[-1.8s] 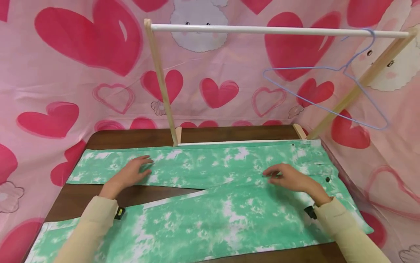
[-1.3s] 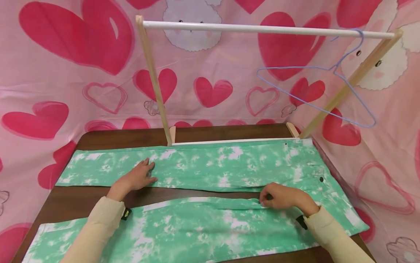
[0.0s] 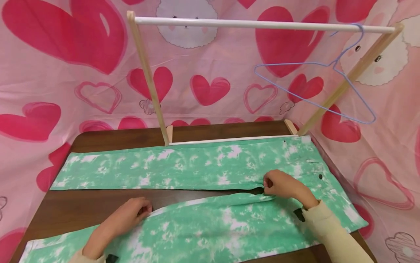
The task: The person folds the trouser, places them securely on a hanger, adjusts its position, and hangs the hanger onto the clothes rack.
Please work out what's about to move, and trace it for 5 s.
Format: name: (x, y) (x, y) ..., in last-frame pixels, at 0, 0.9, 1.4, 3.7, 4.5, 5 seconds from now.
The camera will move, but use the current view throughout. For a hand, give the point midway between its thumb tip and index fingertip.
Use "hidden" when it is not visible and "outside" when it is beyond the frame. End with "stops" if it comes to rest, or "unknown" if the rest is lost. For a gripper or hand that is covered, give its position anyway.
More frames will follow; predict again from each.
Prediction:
right hand: (268, 191) (259, 230) (260, 245) (268, 226) unknown

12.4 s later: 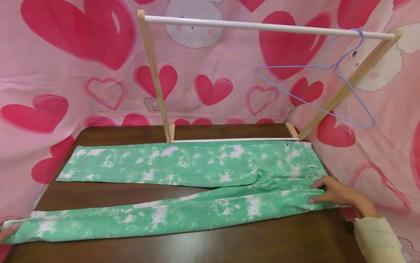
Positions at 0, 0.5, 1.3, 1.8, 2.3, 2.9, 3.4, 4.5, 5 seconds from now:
green and white tie-dye trousers: (213, 199) (211, 197) (204, 179) (203, 179) (203, 178) (203, 172) (203, 172) (201, 169) (200, 169)
right hand: (320, 203) (331, 191) (318, 161) (288, 166) (284, 169) (287, 156) (286, 158) (312, 141) (310, 147)

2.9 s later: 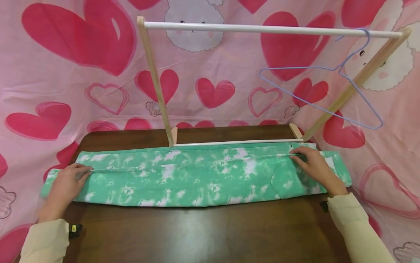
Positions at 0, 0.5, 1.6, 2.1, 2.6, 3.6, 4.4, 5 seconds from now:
left hand: (87, 175) (97, 177) (94, 177) (95, 176) (95, 176) (93, 177) (63, 166) (72, 159)
right hand: (292, 158) (290, 161) (317, 143) (315, 149) (324, 160) (283, 155) (281, 145) (280, 147)

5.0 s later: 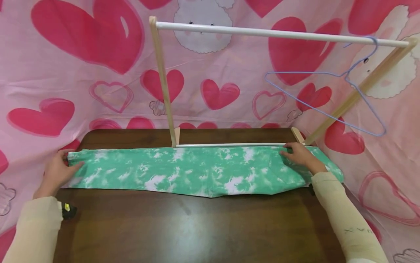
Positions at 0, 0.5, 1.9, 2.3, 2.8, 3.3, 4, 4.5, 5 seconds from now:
left hand: (74, 157) (67, 169) (100, 169) (105, 172) (105, 173) unknown
right hand: (283, 151) (300, 154) (317, 149) (324, 153) (320, 156) (234, 181) (209, 182) (232, 171) (252, 167)

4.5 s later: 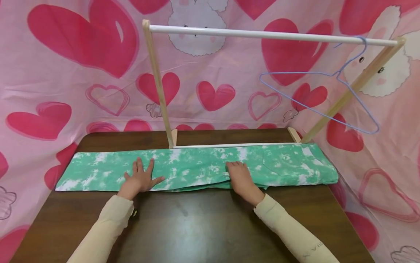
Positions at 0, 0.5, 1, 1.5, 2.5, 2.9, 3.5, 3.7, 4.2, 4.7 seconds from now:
right hand: (228, 172) (249, 167) (269, 175) (267, 188) (265, 207) (267, 208) (264, 209) (261, 202) (258, 156) (256, 150)

